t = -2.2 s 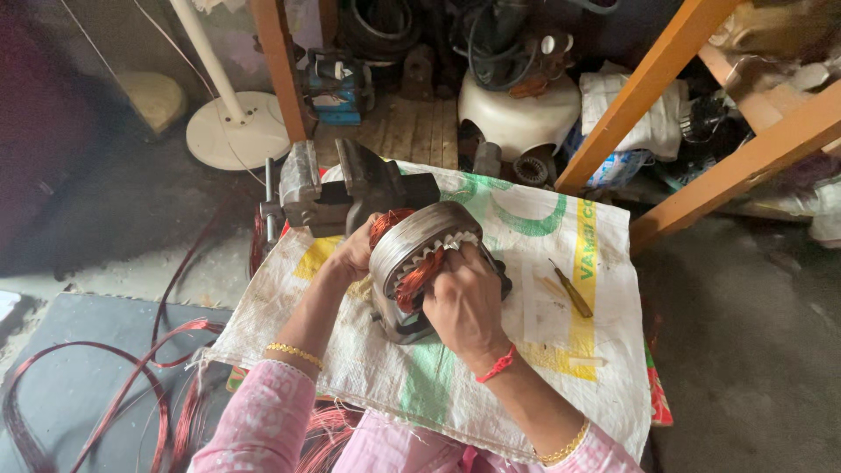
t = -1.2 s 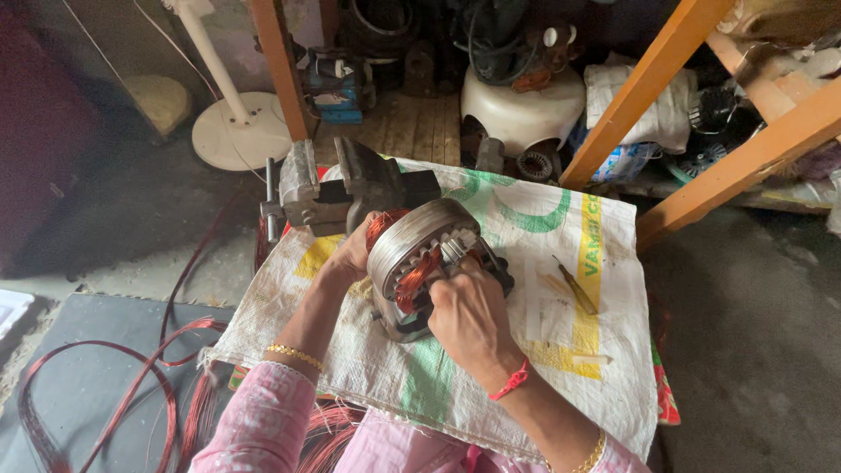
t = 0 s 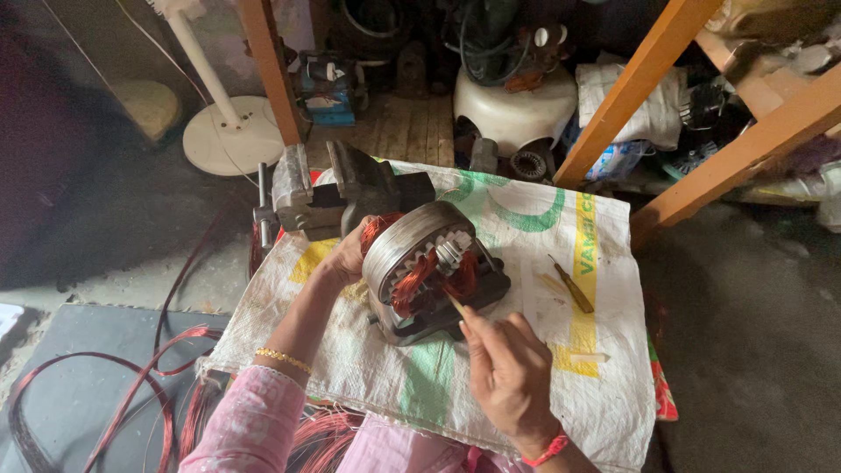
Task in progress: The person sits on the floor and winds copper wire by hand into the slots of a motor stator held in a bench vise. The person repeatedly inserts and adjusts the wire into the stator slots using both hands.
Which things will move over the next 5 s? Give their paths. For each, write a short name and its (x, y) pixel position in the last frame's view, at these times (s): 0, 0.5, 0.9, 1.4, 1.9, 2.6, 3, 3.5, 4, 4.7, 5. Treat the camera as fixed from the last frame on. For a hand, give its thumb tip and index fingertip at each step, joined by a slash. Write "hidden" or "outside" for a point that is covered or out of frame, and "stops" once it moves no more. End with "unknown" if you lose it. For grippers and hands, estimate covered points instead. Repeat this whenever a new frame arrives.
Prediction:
small wooden stick tool: (459, 307) (496, 330) (521, 345) stops
left hand: (401, 248)/(414, 233) (399, 255)/(404, 221) (401, 251)/(421, 233) (398, 270)/(424, 229) (398, 266)/(423, 225) (405, 258)/(423, 231) (395, 255)/(407, 225) (395, 246)/(406, 227) (399, 252)/(410, 230) (401, 267)/(422, 238) (405, 250)/(422, 233)
right hand: (468, 329)/(468, 314) (504, 307)/(514, 295) (436, 278)/(441, 264) (442, 286)/(440, 272) (440, 291)/(446, 287) (439, 290)/(447, 280) (440, 288)/(451, 287) (439, 286)/(451, 286) (438, 285)/(440, 280) (446, 292)/(456, 296) (446, 293)/(453, 294)

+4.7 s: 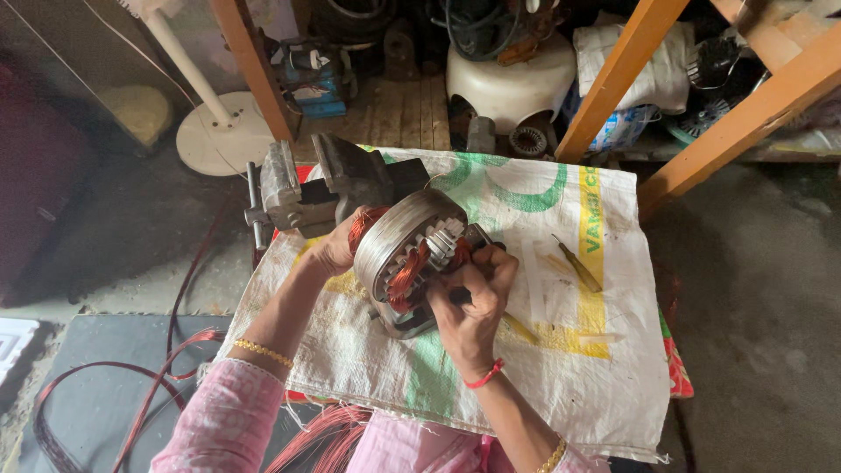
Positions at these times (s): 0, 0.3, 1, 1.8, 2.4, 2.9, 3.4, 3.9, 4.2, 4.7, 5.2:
left hand: (389, 258)/(410, 225) (391, 240)/(409, 220) (389, 230)/(405, 219) (387, 247)/(406, 223) (383, 251)/(392, 222) (384, 258)/(387, 218) (384, 254)/(394, 217) (382, 246)/(399, 223) (384, 254)/(388, 216) (385, 268)/(402, 232) (386, 255)/(388, 213)
right hand: (434, 281)/(444, 284) (435, 281)/(442, 282) (422, 278)/(420, 256) (421, 273)/(419, 268) (425, 275)/(420, 268) (421, 272)/(422, 264) (432, 277)/(420, 256) (430, 277)/(424, 257) (425, 278)/(423, 267) (433, 282)/(430, 263) (435, 284)/(433, 268)

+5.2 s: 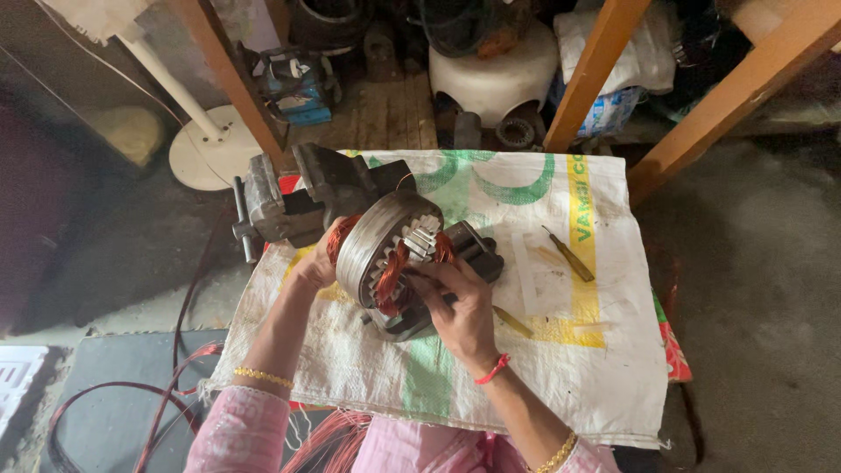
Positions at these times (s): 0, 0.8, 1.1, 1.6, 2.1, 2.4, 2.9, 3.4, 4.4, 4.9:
left hand: (375, 258)/(374, 217) (374, 263)/(385, 225) (372, 256)/(384, 225) (367, 273)/(370, 224) (374, 273)/(381, 244) (377, 260)/(386, 240) (371, 256)/(372, 228) (370, 258)/(368, 226) (365, 260)/(371, 224) (370, 255)/(374, 218)
right hand: (419, 282)/(416, 267) (410, 275)/(396, 265) (414, 278)/(402, 268) (420, 286)/(417, 278) (412, 286)/(422, 284) (404, 270)/(422, 252) (402, 262)/(415, 263) (416, 275)/(412, 259) (459, 292)/(475, 251) (506, 310)/(509, 308)

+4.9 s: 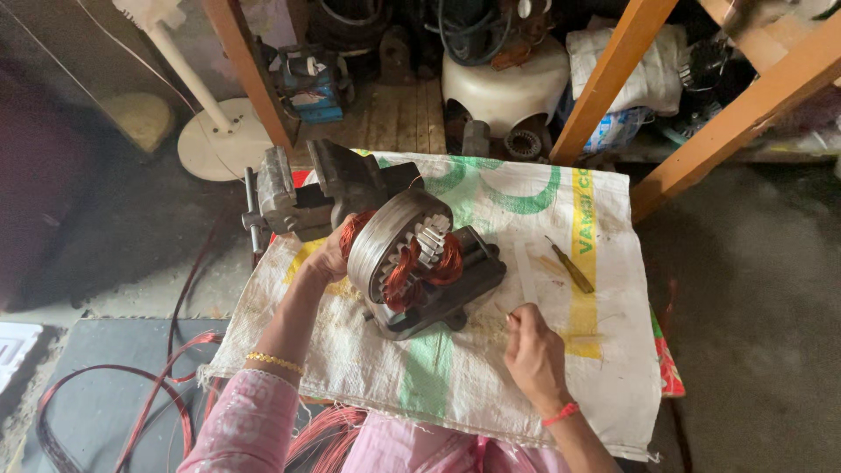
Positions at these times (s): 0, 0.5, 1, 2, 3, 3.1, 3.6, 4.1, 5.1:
left hand: (377, 254)/(382, 217) (376, 248)/(387, 215) (376, 247)/(392, 217) (374, 253)/(390, 223) (376, 251)/(387, 214) (375, 246)/(389, 217) (373, 254)/(388, 220) (368, 244)/(377, 224) (369, 233)/(384, 221)
right hand: (512, 314)/(515, 312) (411, 271)/(414, 260) (413, 278)/(416, 281) (439, 300)/(428, 281) (420, 282)/(416, 270) (413, 286)/(415, 282) (430, 290)/(419, 278) (431, 290)/(423, 276) (424, 275)/(430, 266)

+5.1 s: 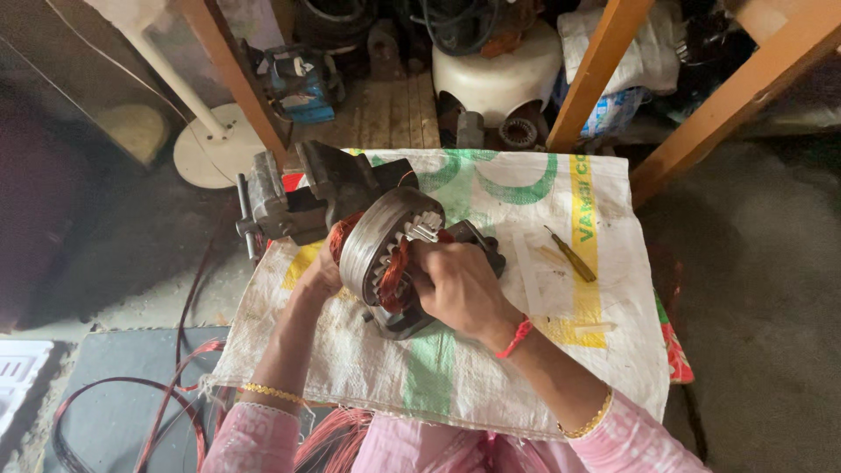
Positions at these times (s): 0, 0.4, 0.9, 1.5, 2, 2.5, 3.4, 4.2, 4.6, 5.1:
left hand: (361, 231)/(376, 218) (361, 231)/(373, 217) (368, 239)/(378, 217) (362, 239)/(376, 222) (362, 236)/(372, 224) (375, 252)/(382, 221) (372, 242)/(376, 213) (375, 250)/(376, 212) stops
right hand: (416, 275)/(421, 265) (409, 268)/(414, 262) (411, 269)/(417, 261) (410, 276)/(421, 275) (427, 278)/(433, 282) (439, 285)/(426, 279) (412, 267)/(417, 266) (417, 280)/(428, 280) (432, 290)/(422, 279) (439, 285)/(426, 277)

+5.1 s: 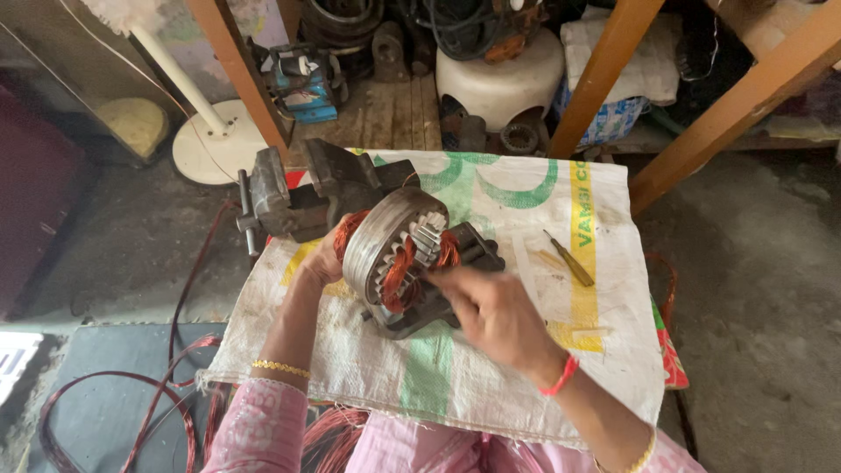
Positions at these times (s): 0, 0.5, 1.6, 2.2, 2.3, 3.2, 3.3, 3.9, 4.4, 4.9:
left hand: (374, 251)/(383, 215) (374, 247)/(379, 212) (373, 248)/(372, 214) (372, 246)/(371, 216) (371, 240)/(371, 217) (374, 252)/(375, 216) (377, 250)/(376, 217) (373, 255)/(381, 222) (345, 228)/(369, 219) (352, 282)/(374, 268)
right hand: (446, 285)/(434, 277) (432, 253)/(422, 246) (445, 273)/(435, 272) (424, 262)/(420, 262) (420, 269)/(422, 265) (440, 282)/(430, 273) (439, 284)/(429, 274) (434, 256)/(425, 251) (428, 265)/(420, 255) (431, 268)/(423, 254)

